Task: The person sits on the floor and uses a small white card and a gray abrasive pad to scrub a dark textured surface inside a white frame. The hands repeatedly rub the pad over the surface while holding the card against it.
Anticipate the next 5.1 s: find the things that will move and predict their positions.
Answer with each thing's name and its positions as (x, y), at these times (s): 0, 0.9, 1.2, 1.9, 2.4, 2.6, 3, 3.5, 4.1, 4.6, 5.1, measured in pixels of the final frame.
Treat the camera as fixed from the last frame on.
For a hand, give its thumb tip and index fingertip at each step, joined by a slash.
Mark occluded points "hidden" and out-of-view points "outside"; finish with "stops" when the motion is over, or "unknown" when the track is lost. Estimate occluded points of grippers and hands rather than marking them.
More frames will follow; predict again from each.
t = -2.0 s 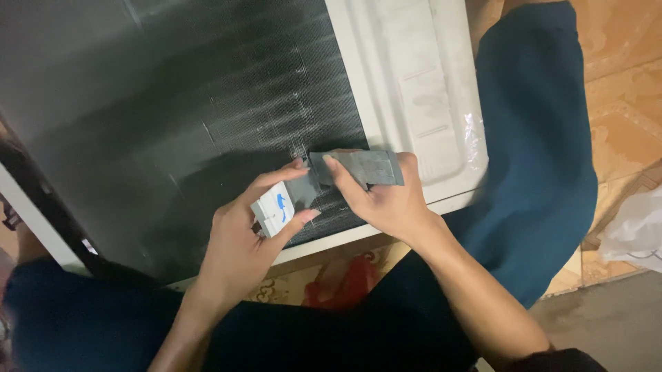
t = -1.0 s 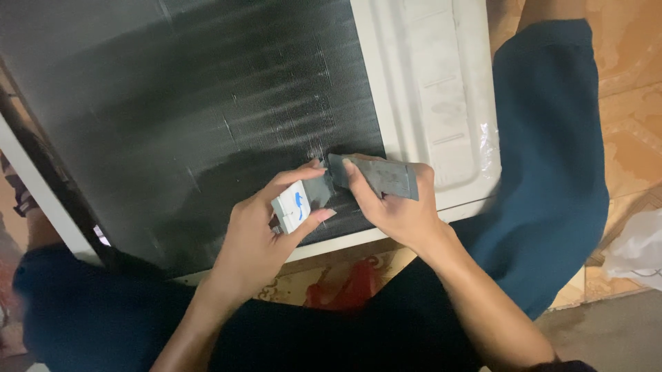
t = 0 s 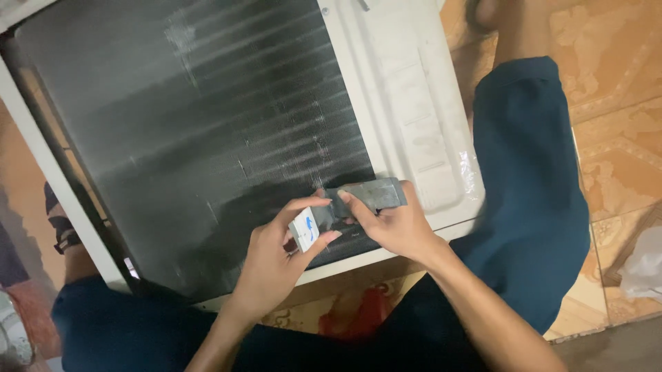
gray scraper with white and blue card label: (309, 225) (298, 220) (296, 220) (308, 230) (310, 227) (317, 231) (312, 229) (314, 228) (312, 229) (312, 230) (306, 227)
flat gray abrasive pad: (366, 196) (378, 194) (381, 193) (370, 191) (367, 186) (366, 186) (363, 188) (357, 197) (369, 199) (405, 180) (375, 190)
left hand: (333, 241)/(326, 207) (320, 232)/(311, 198) (317, 232)/(311, 200) (328, 234)/(321, 194) (331, 233)/(321, 193) (337, 244)/(321, 202) (334, 242)/(317, 203) (335, 242)/(322, 200) (333, 245)/(325, 201) (335, 247)/(321, 203) (330, 241)/(316, 202)
right hand: (347, 199)/(345, 200) (358, 185)/(360, 213) (360, 185)/(360, 214) (347, 181)/(342, 196) (345, 177)/(337, 185) (342, 181)/(346, 173) (340, 183)/(343, 173) (341, 203)/(336, 197) (347, 200)/(342, 204) (382, 173)/(384, 185) (349, 184)/(351, 183)

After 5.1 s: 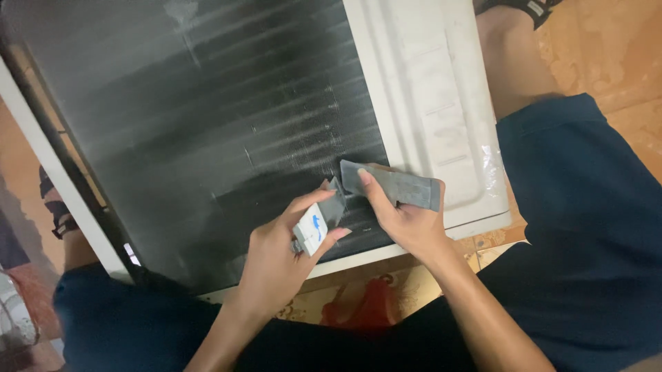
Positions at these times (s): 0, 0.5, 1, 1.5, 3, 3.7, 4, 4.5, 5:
flat gray abrasive pad: (391, 185) (383, 185) (362, 189) (381, 195) (389, 182) (360, 178) (367, 194) (383, 195) (396, 192)
right hand: (363, 178)/(365, 176) (357, 177)/(359, 169) (346, 196)/(345, 196) (359, 197)/(361, 205) (362, 177)/(363, 169) (343, 174)/(353, 186) (351, 199)/(353, 199) (359, 196)/(357, 201) (375, 197)/(368, 196)

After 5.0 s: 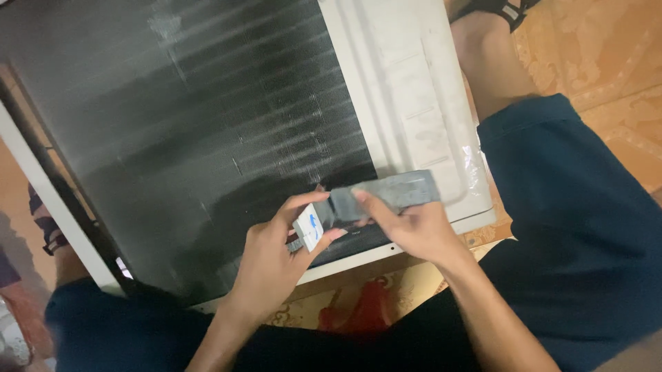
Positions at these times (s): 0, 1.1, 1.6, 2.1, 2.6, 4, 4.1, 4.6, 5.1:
flat gray abrasive pad: (385, 193) (369, 186) (361, 202) (374, 201) (402, 185) (354, 201) (367, 207) (378, 199) (388, 187)
right hand: (364, 199)/(357, 199) (345, 180)/(347, 169) (343, 208)/(341, 205) (351, 205)/(345, 208) (376, 185)/(373, 188) (338, 209)/(337, 207) (345, 210)/(346, 211) (352, 205)/(346, 204) (363, 182)/(361, 180)

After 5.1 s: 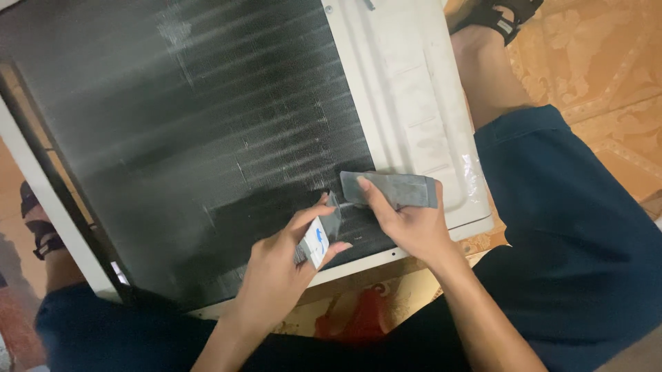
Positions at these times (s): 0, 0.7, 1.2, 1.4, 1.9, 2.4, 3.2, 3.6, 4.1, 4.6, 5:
flat gray abrasive pad: (389, 190) (375, 189) (355, 187) (362, 195) (374, 200) (388, 191) (376, 195) (364, 201) (375, 196) (376, 208) (395, 198)
right hand: (365, 185)/(362, 183) (351, 186)/(351, 181) (336, 186)/(343, 195) (342, 200)/(339, 194) (354, 204)/(348, 205) (366, 190)/(370, 202) (353, 192)/(352, 185) (345, 201)/(340, 194) (352, 198)/(351, 199) (352, 209)/(351, 203) (370, 204)/(361, 198)

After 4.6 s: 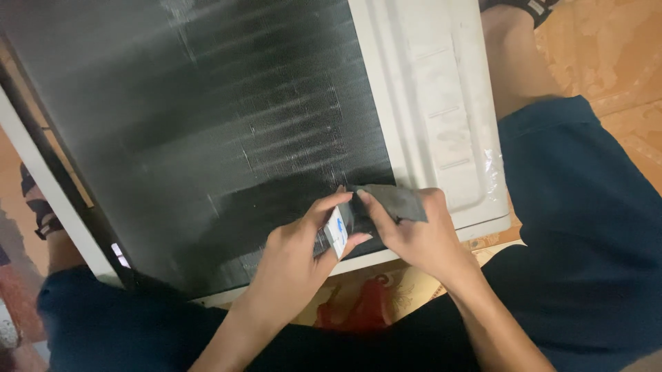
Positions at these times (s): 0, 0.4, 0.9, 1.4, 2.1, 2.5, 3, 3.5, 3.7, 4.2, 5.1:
gray scraper with white and blue card label: (337, 228) (330, 230) (321, 232) (323, 231) (334, 229) stops
flat gray abrasive pad: (391, 202) (412, 192) (416, 194) (401, 195) (395, 186) (381, 191) (386, 198) (394, 197) (396, 195) (402, 195) (392, 202)
left hand: (361, 244)/(345, 197) (353, 246)/(337, 198) (346, 249)/(327, 204) (349, 250)/(333, 203) (355, 243)/(340, 194) (357, 243)/(344, 192) (357, 244)/(340, 194) (354, 246)/(338, 194) (353, 247)/(337, 195) (353, 246)/(335, 196) (349, 235)/(337, 189)
right hand: (366, 202)/(364, 196) (385, 197)/(376, 191) (388, 188)/(391, 195) (373, 191)/(373, 181) (366, 179)/(368, 168) (356, 184)/(359, 176) (364, 199)/(362, 198) (369, 199)/(364, 201) (372, 196)/(367, 200) (380, 196)/(373, 196) (368, 198)/(364, 194)

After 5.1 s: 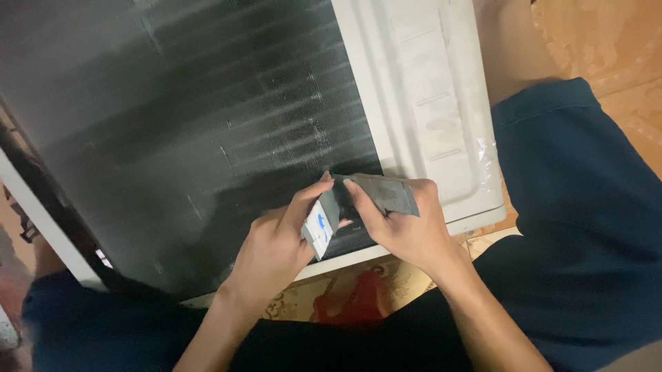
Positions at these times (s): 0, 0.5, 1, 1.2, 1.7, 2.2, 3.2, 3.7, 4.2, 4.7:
flat gray abrasive pad: (379, 194) (385, 184) (380, 192) (382, 190) (405, 176) (395, 180) (382, 186) (384, 182) (377, 185) (361, 182)
right hand: (354, 192)/(350, 187) (357, 187)/(349, 184) (353, 188)/(351, 186) (355, 191)/(355, 196) (376, 173)/(372, 174) (368, 176)/(367, 182) (353, 181)/(354, 177) (357, 169)/(352, 195) (348, 172)/(346, 194) (339, 170)/(371, 216)

